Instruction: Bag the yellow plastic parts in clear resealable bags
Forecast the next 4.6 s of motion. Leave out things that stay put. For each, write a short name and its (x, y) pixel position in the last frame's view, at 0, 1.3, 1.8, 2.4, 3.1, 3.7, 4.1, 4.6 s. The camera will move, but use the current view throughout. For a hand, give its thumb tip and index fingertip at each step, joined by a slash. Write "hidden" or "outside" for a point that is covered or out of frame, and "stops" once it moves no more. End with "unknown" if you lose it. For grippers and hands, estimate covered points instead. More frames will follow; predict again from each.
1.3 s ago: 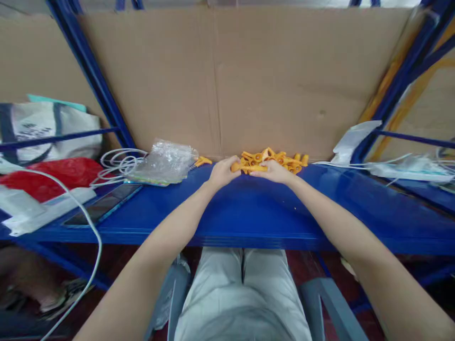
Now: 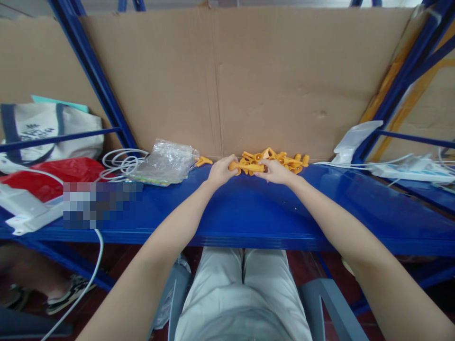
yellow plastic corkscrew with sleeve: (248, 168) (273, 155) (273, 152) hidden hidden hidden hidden hidden
yellow T-handle corkscrew: (205, 160) (205, 160) (205, 160) (207, 160) (209, 160) (219, 163) stops
left hand: (233, 169)/(237, 164) (238, 173)/(241, 175) (238, 173)/(241, 176) (216, 163)/(217, 163) (204, 169)/(206, 166) (211, 154)/(213, 153) (217, 147)/(219, 142) (228, 169)/(221, 173)
right hand: (254, 173)/(255, 172) (270, 161)/(271, 156) (273, 160)/(273, 155) (267, 166)/(265, 149) (253, 180)/(243, 169) (252, 180)/(243, 172) stops

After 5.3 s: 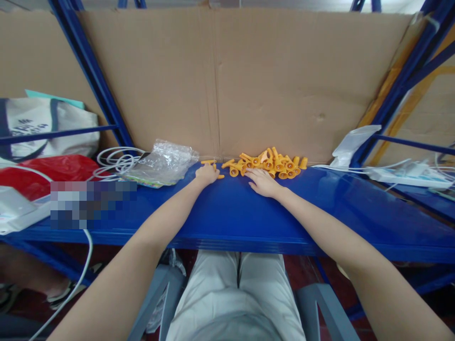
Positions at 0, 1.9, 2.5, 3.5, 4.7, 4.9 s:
yellow T-handle corkscrew: (219, 176) (225, 185) (226, 185) (223, 182) (235, 180) (237, 181)
yellow plastic sleeve: (296, 161) (297, 161) (297, 162) (282, 160) (266, 176) (266, 176)
left hand: (217, 170)/(214, 169) (227, 177)/(222, 181) (227, 177)/(222, 181) (228, 176)/(223, 179) (236, 182)/(233, 183) (237, 185)/(234, 185)
right hand: (250, 182)/(241, 174) (295, 163)/(294, 158) (296, 160)/(298, 156) (277, 167)/(275, 159) (265, 180)/(261, 176) (265, 180)/(261, 175)

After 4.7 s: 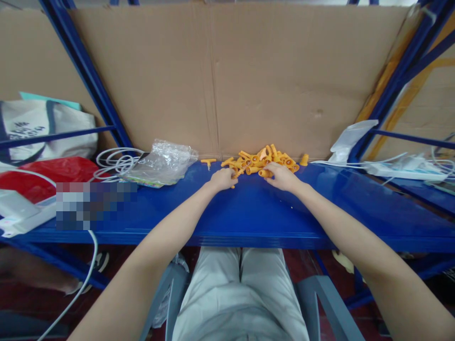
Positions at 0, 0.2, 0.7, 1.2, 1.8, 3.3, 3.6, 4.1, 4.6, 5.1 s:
yellow T-handle corkscrew: (235, 178) (237, 178) (237, 179) (240, 170) stops
left hand: (236, 180)/(233, 181) (237, 182)/(234, 182) (237, 182)/(235, 181) (240, 173)/(240, 168) (242, 174)/(243, 171) stops
right hand: (265, 177)/(260, 173) (264, 178)/(260, 172) (266, 176)/(262, 170) (262, 174)/(254, 167) (263, 173)/(258, 164) (261, 173)/(258, 165) (261, 171)/(256, 161) (261, 172)/(257, 163) (262, 166)/(259, 168) (260, 170)/(260, 166)

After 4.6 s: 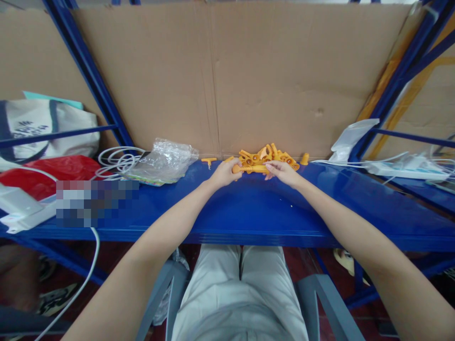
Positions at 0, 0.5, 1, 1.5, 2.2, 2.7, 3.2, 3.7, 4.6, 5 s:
left hand: (240, 173)/(241, 169) (238, 174)/(240, 170) (240, 173)/(241, 170) (240, 172)/(240, 169) (242, 172)/(238, 168) (242, 172)/(238, 168) (243, 161)/(238, 169) stops
right hand: (262, 165)/(259, 167) (260, 168)/(260, 165) (263, 159)/(266, 175) (261, 170)/(261, 162) (261, 167)/(263, 164) (260, 168)/(266, 171) (259, 169)/(261, 165) (261, 167)/(262, 170) (261, 166)/(263, 166) (262, 167)/(266, 167)

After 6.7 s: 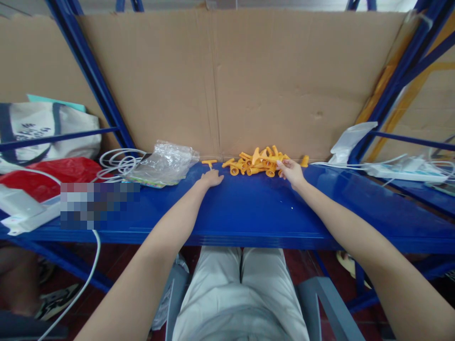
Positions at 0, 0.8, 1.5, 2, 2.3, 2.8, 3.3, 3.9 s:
yellow T-handle corkscrew: (257, 156) (242, 177) stops
yellow T-handle corkscrew: (210, 163) (209, 168) (213, 169) (232, 179) stops
yellow plastic sleeve: (274, 160) (260, 178) stops
left hand: (223, 175)/(219, 173) (224, 170)/(226, 175) (219, 177)/(222, 174) (230, 182)/(231, 183) stops
right hand: (273, 158)/(279, 163) (258, 178)/(271, 185) (266, 182)/(262, 176) (265, 181)/(261, 174) (272, 176)/(267, 168) (305, 135)/(301, 131) (301, 169)/(303, 160) (306, 161)/(304, 159)

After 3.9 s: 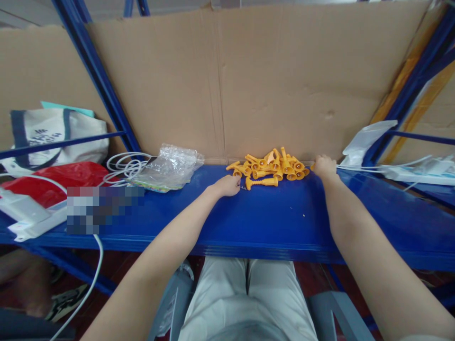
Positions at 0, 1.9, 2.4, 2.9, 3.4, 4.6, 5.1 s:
yellow T-handle corkscrew: (239, 186) (232, 182) (231, 184) (236, 174) (239, 174) (243, 175) (244, 174)
yellow plastic sleeve: (313, 167) (313, 172) (280, 171) (267, 176) stops
left hand: (237, 186)/(239, 186) (224, 181)/(230, 179) (220, 185)/(226, 183) (229, 177)/(235, 172) (231, 178)/(236, 174) (243, 180)/(244, 172) (242, 179)/(244, 172)
right hand: (316, 162)/(313, 161) (310, 178)/(311, 176) (275, 180)/(275, 177) (265, 182)/(262, 176) (266, 181)/(264, 178) (267, 163)/(270, 180) (270, 179)/(265, 164)

